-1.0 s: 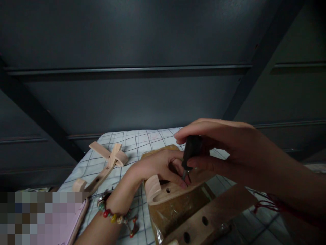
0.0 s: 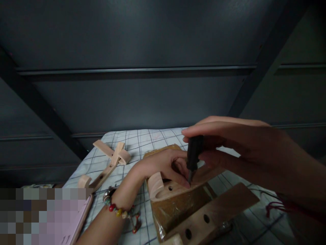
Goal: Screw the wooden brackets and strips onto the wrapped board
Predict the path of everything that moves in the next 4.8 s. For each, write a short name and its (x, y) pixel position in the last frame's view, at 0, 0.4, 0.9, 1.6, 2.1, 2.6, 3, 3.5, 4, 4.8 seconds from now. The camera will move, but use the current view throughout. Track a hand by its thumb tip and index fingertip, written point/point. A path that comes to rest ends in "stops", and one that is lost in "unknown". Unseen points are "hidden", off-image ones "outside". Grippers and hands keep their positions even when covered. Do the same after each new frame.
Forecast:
black-handled stubby screwdriver: (193, 158) (195, 156) (198, 157) (196, 155) (198, 156) (197, 157) (197, 159) (201, 158) (196, 158) (194, 156)
left hand: (190, 191)/(191, 179) (190, 190)/(190, 181) (191, 190)/(198, 175) (190, 188)/(191, 179) (189, 189)/(201, 168) (189, 188)/(194, 177) (190, 190)/(201, 168) (190, 190)/(203, 166) (191, 188)/(193, 176) (191, 188)/(189, 174)
right hand: (198, 156)/(182, 142) (192, 161)/(195, 145) (195, 161)/(185, 145) (190, 159)/(185, 146) (192, 164)/(189, 146) (200, 157)/(186, 144) (194, 167)/(186, 154) (193, 171)/(194, 151) (192, 153)/(184, 147) (192, 150)/(181, 147)

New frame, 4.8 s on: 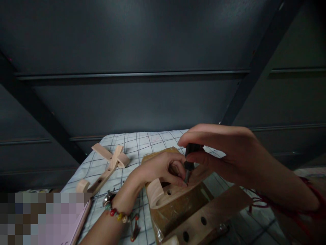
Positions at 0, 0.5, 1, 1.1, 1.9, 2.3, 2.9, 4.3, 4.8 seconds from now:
left hand: (189, 192)/(187, 178) (188, 193)/(191, 175) (187, 193)/(187, 180) (188, 193)/(187, 180) (188, 191)/(189, 177) (187, 190)/(192, 174) (187, 192)/(187, 179) (189, 191)/(195, 177) (187, 191)/(189, 180)
right hand: (188, 155)/(178, 151) (188, 163)/(181, 156) (193, 153)/(174, 144) (195, 153)/(175, 147) (183, 165)/(172, 151) (186, 162)/(186, 155) (188, 160)/(178, 154) (181, 170)/(184, 158) (196, 160)/(178, 149)

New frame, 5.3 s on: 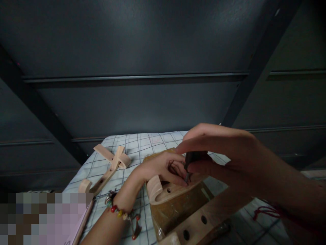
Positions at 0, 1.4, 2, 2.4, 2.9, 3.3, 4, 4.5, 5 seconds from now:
black-handled stubby screwdriver: (190, 161) (194, 159) (194, 161) (194, 157) (194, 161) (192, 159) (194, 158) stops
left hand: (189, 190)/(192, 178) (188, 191)/(199, 171) (188, 190)/(197, 172) (188, 190)/(190, 178) (188, 189)/(194, 175) (189, 189)/(191, 178) (189, 188)/(195, 174) (189, 188)/(190, 178) (188, 187)/(188, 177)
right hand: (192, 163)/(176, 157) (190, 162)/(186, 151) (189, 168)/(186, 159) (191, 157)/(185, 148) (197, 164)/(195, 156) (192, 160)/(185, 152) (193, 160)/(193, 149) (200, 153)/(184, 144) (193, 160)/(194, 152)

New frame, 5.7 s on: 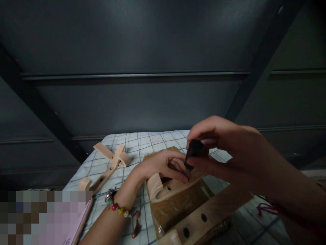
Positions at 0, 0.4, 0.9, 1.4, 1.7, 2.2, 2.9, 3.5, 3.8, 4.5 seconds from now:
black-handled stubby screwdriver: (192, 156) (190, 153) (191, 154) (189, 154) (193, 154) (190, 155) (193, 155) (194, 155) (195, 155) (199, 154)
left hand: (190, 185)/(194, 171) (189, 187)/(188, 176) (188, 189)/(187, 179) (188, 188)/(186, 178) (188, 188)/(189, 178) stops
right hand: (189, 158)/(186, 146) (188, 151)/(181, 142) (187, 153)/(185, 142) (192, 152)/(178, 141) (187, 155)/(188, 144) (193, 152)/(179, 141) (193, 150)/(192, 141) (192, 151)/(189, 141) (193, 153)/(197, 148) (190, 151)/(199, 148)

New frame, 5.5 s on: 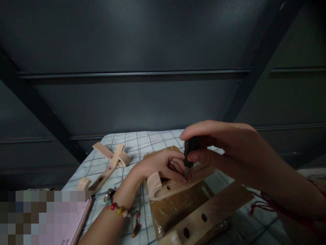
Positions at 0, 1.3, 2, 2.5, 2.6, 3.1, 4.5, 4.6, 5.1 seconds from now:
black-handled stubby screwdriver: (189, 154) (190, 149) (191, 153) (193, 149) (196, 150) (187, 149) (190, 149) stops
left hand: (188, 186)/(189, 176) (188, 187)/(188, 178) (188, 185)/(190, 177) (188, 187)/(196, 174) (188, 187)/(193, 176) (187, 188)/(191, 179) (188, 187)/(197, 169) (188, 188)/(192, 174) (187, 187)/(194, 173)
right hand: (188, 153)/(178, 144) (188, 150)/(179, 134) (183, 153)/(193, 151) (193, 147)/(191, 135) (191, 150)/(198, 138) (190, 145)/(178, 131) (198, 143)/(187, 132) (197, 145)/(193, 136) (194, 148)/(190, 135)

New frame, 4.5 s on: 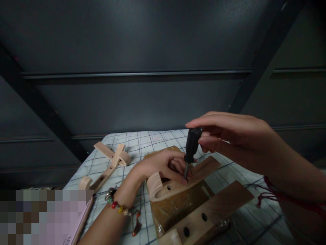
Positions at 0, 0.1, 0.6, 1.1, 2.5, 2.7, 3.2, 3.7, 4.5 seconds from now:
black-handled stubby screwdriver: (191, 149) (193, 150) (193, 150) (196, 150) (192, 150) (194, 151) (196, 152) (194, 151) (192, 159)
left hand: (188, 187)/(198, 169) (188, 188)/(193, 174) (188, 187)/(194, 173) (187, 188)/(192, 177) (188, 187)/(196, 172) (188, 187)/(190, 177) (187, 186)/(192, 176) (188, 186)/(192, 176) (187, 189)/(188, 178)
right hand: (198, 143)/(187, 132) (198, 145)/(194, 135) (195, 147)/(190, 134) (194, 147)/(197, 135) (200, 142)/(189, 135) (199, 149)/(196, 139) (194, 152)/(190, 143) (191, 147)/(189, 137) (190, 154)/(186, 145)

